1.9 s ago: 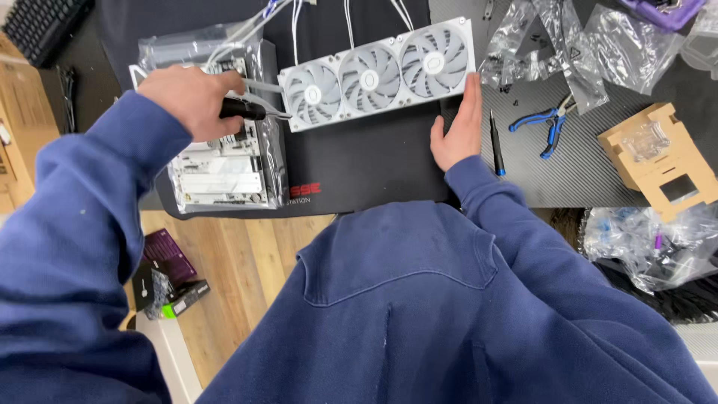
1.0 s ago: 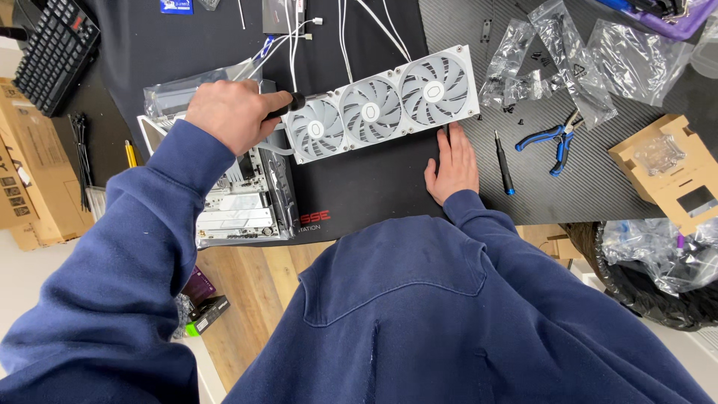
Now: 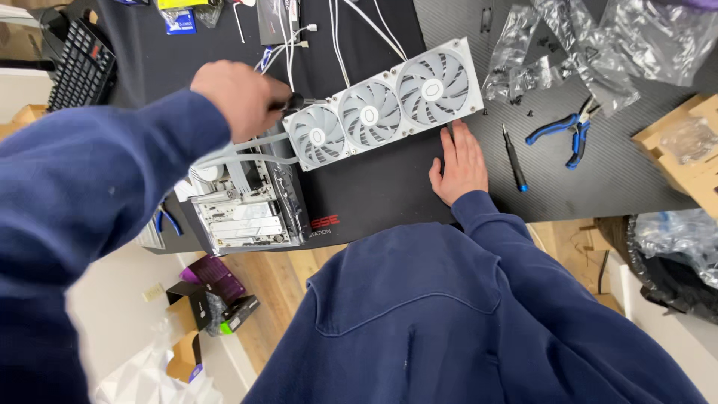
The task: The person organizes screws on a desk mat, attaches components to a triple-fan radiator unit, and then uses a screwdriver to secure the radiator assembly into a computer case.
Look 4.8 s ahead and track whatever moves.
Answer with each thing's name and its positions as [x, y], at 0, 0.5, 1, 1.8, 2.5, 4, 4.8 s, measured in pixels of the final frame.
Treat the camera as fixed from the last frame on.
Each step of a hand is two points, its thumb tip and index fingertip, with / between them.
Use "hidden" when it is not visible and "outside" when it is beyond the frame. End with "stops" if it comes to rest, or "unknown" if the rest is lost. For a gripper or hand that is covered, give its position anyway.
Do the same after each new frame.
left hand: [278, 110]/[274, 106] [279, 117]/[275, 98] [291, 108]/[284, 96] [272, 116]/[291, 108] [287, 103]/[269, 96] [285, 123]/[286, 101] [282, 121]/[282, 97]

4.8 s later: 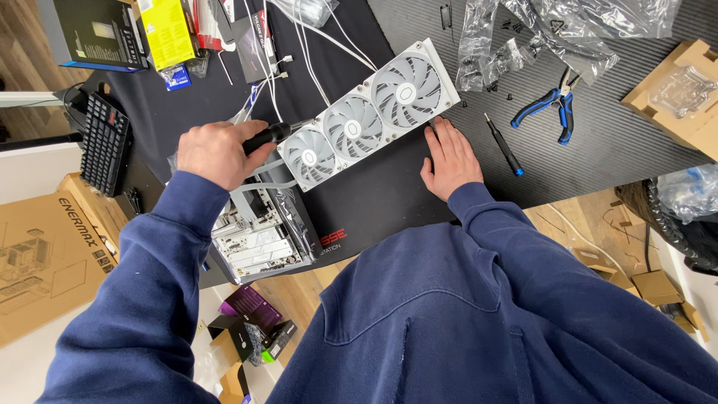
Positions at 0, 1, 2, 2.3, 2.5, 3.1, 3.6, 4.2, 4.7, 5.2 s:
black screwdriver with orange cap: [270, 135] [280, 128] [277, 124] [284, 127] [288, 131] [280, 121] [293, 133] [275, 127] [343, 156] [344, 154]
left hand: [265, 147]/[262, 126] [279, 135]/[270, 129] [273, 135]/[269, 123] [277, 146]/[272, 131] [273, 144]/[275, 144] [275, 130]/[270, 115] [276, 147]/[271, 151] [272, 138]/[269, 116] [335, 173]/[339, 150] [349, 165]/[338, 150]

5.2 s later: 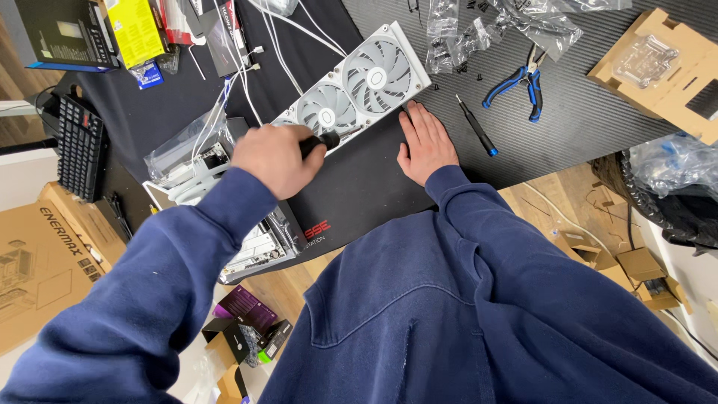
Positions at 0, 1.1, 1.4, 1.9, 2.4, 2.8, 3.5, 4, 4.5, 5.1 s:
black screwdriver with orange cap: [319, 141] [345, 139] [340, 137] [333, 133] [338, 136] [338, 136] [350, 130] hidden hidden [352, 139]
left hand: [323, 152]/[313, 139] [326, 155]/[323, 157] [337, 162]/[331, 160] [333, 140]/[316, 135] [324, 152]/[327, 140] [326, 154]/[313, 141] [325, 141]/[331, 141] [335, 157]/[335, 165] [324, 146]/[323, 151] [321, 150]/[319, 156]

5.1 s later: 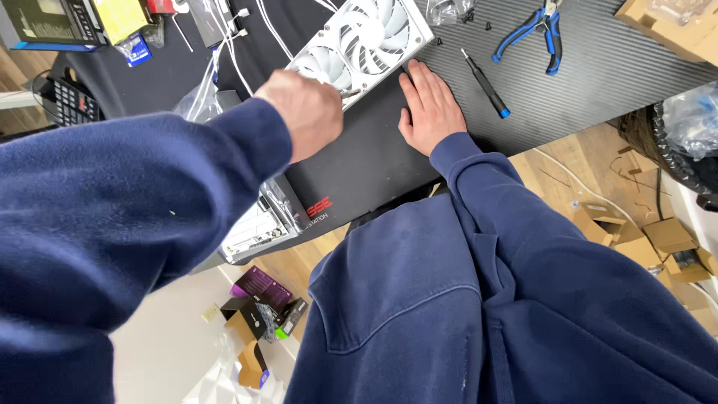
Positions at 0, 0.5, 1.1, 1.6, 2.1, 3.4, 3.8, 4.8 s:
black screwdriver with orange cap: [342, 95] [332, 93] [279, 189] [355, 177] [371, 66] [365, 51] [358, 53] [334, 98]
left hand: [308, 110]/[306, 117] [332, 93]/[304, 89] [278, 210]/[297, 185] [354, 208]/[364, 195] [338, 172]/[338, 174] [342, 169]/[337, 172] [339, 170]/[336, 173] [338, 173]/[333, 178]
right hand: [405, 108]/[402, 74] [408, 107]/[405, 73] [366, 162]/[362, 136] [379, 199]/[381, 170] [382, 85]/[379, 14] [371, 57]/[381, 10] [360, 57]/[364, 13] [350, 94]/[329, 91]

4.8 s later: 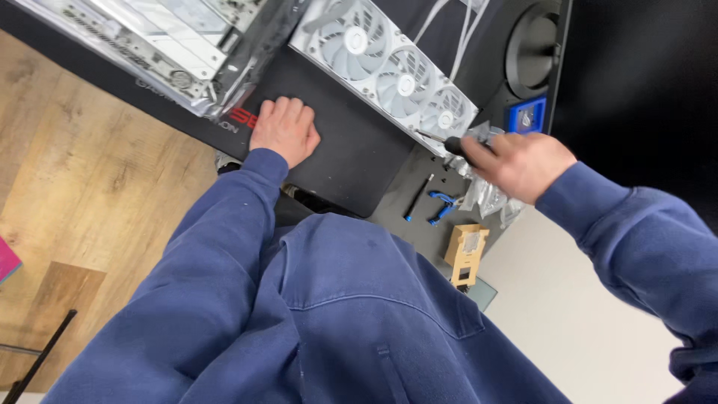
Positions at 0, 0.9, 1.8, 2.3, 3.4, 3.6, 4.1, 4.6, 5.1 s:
right hand: [478, 166]/[468, 143] [476, 141]/[499, 170] [477, 136]/[493, 163] [476, 128]/[496, 159] [473, 154]/[490, 142] [496, 180]/[490, 157] [467, 145]/[483, 145] [474, 171]/[488, 157] [482, 141]/[497, 172]

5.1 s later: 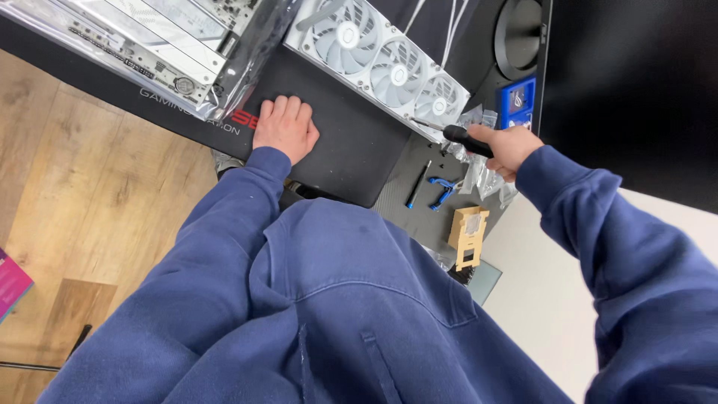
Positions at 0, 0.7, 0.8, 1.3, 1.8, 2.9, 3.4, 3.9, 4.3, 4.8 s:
black screwdriver with orange cap: [461, 136] [522, 124] [523, 125] [516, 127] [516, 129] [514, 126] [521, 96] [508, 106] [513, 109] [519, 97]
right hand: [472, 125]/[488, 154] [523, 139]/[541, 129] [524, 139]/[540, 129] [520, 142]/[534, 128] [518, 146]/[533, 129] [518, 144]/[535, 130] [531, 96]/[545, 98] [528, 116]/[527, 99] [526, 120]/[527, 99] [527, 102]/[534, 98]

